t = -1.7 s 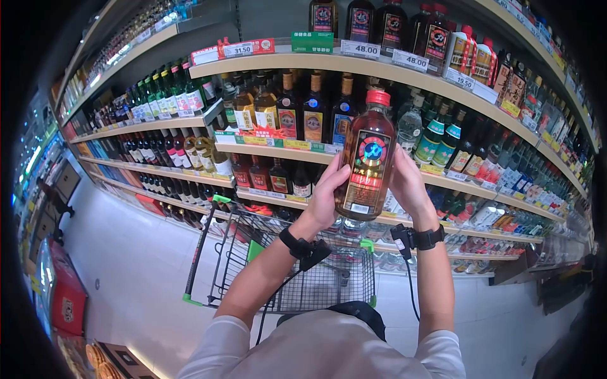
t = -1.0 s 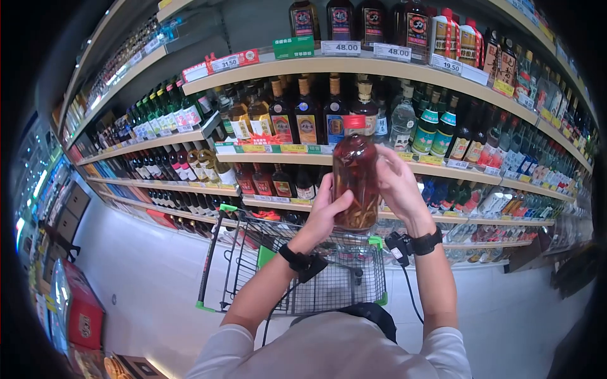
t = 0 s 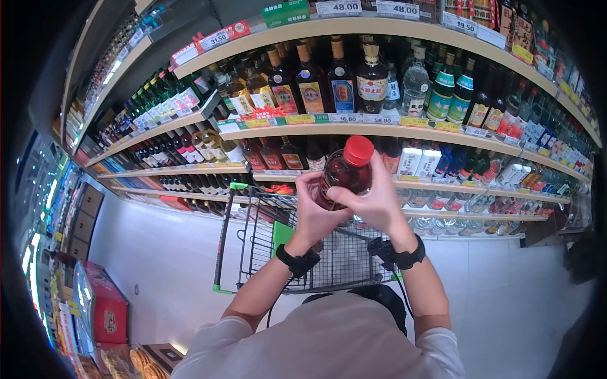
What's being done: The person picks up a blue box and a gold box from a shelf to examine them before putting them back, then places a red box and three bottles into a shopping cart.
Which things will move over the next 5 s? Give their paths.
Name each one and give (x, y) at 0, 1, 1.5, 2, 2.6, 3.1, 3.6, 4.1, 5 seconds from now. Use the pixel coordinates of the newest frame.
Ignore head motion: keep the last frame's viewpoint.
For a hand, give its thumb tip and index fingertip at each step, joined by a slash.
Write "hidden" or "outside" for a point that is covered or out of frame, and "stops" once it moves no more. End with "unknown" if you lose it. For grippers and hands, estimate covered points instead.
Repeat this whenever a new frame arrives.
amber liquor bottle with red cap: (345, 173) (323, 216) (321, 253) (330, 257) (318, 262) (312, 259) stops
left hand: (354, 206)/(322, 172) (306, 248)/(296, 211) (301, 266)/(297, 238) (266, 259)/(265, 253) (238, 255)/(239, 253) (236, 258)/(237, 257) (245, 250)/(245, 249) (259, 242)/(260, 239) (288, 216)/(285, 229)
right hand: (332, 192)/(351, 149) (304, 194)/(318, 184) (307, 244)/(319, 236) (323, 256)/(329, 247) (311, 260)/(318, 251) (306, 256)/(312, 246) (315, 259)/(319, 251) (341, 255)/(342, 255) (410, 222)/(408, 221)

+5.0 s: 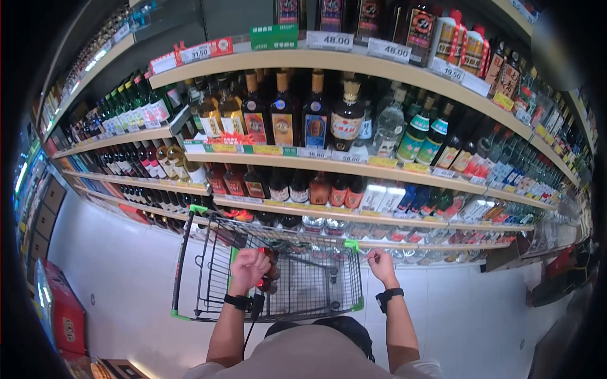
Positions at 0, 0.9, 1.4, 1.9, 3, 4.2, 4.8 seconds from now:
amber liquor bottle with red cap: (420, 28) (420, 28) (420, 28) (420, 28) (388, 6) (382, 163) (364, 188)
left hand: (252, 254)/(247, 265) (301, 268)/(298, 258) (286, 253)/(275, 239) (275, 239)/(262, 219) (279, 257)/(271, 233) (345, 208)/(338, 170) (343, 214)/(359, 196)
right hand: (371, 258)/(369, 257) (432, 164)/(430, 165) (449, 67)/(446, 64) (420, 8)/(437, 4) (376, 16)/outside (381, 146)/(392, 124) (394, 173)/(379, 159)

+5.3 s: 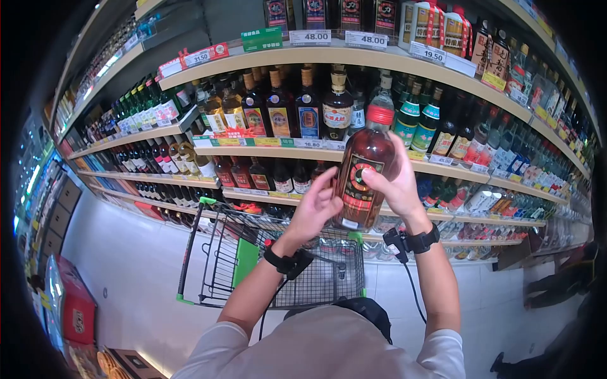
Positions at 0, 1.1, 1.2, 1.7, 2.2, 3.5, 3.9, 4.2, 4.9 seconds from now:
amber liquor bottle with red cap: (365, 171) (378, 210) (377, 208) (322, 222) (247, 233) (253, 278) (256, 282) (255, 281) (252, 273)
left hand: (343, 199)/(337, 171) (338, 215)/(348, 192) (359, 225)/(337, 191) (326, 256)/(300, 210) (280, 263)/(271, 229) (213, 276)/(214, 273) (209, 286)/(209, 283) (210, 291)/(210, 288) (213, 287)/(214, 284)
right hand: (363, 173)/(380, 128) (386, 207)/(379, 181) (370, 210)/(373, 172) (317, 238)/(315, 190) (270, 204)/(275, 189) (273, 286)/(278, 277) (267, 293)/(271, 284) (266, 291)/(269, 283) (270, 262)/(273, 253)

